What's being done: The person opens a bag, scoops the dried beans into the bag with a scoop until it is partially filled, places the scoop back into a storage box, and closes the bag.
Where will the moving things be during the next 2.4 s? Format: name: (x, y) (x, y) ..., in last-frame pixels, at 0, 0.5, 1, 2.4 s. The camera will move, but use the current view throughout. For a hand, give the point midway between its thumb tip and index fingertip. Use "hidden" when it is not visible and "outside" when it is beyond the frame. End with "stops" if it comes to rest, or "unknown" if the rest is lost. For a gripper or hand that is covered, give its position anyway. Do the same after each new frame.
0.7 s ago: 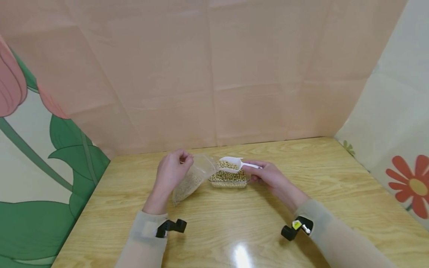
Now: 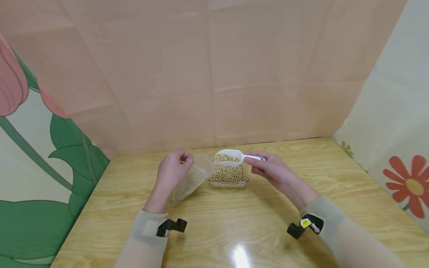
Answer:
white plastic scoop: (233, 157) (220, 158) (214, 160) (224, 154)
right hand: (252, 159) (239, 158) (232, 158) (240, 153)

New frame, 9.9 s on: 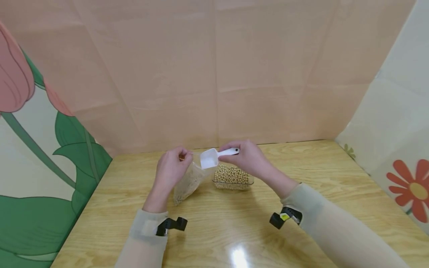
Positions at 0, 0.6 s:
white plastic scoop: (212, 157) (231, 153)
right hand: (227, 156) (249, 152)

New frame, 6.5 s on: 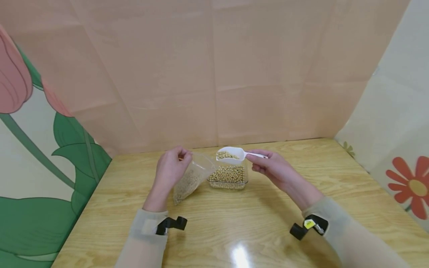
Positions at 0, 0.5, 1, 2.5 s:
white plastic scoop: (234, 155) (221, 155) (215, 155) (223, 152)
right hand: (255, 156) (241, 154) (233, 153) (240, 150)

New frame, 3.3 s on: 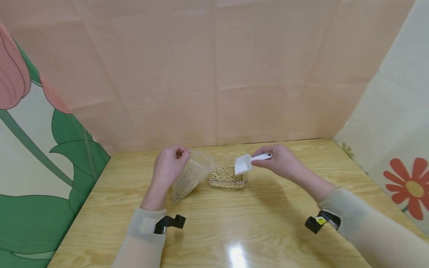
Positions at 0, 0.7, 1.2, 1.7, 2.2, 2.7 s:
white plastic scoop: (245, 163) (244, 171) (248, 173) (240, 176) (235, 177) (232, 175)
right hand: (260, 161) (256, 167) (259, 170) (254, 175) (249, 177) (250, 174)

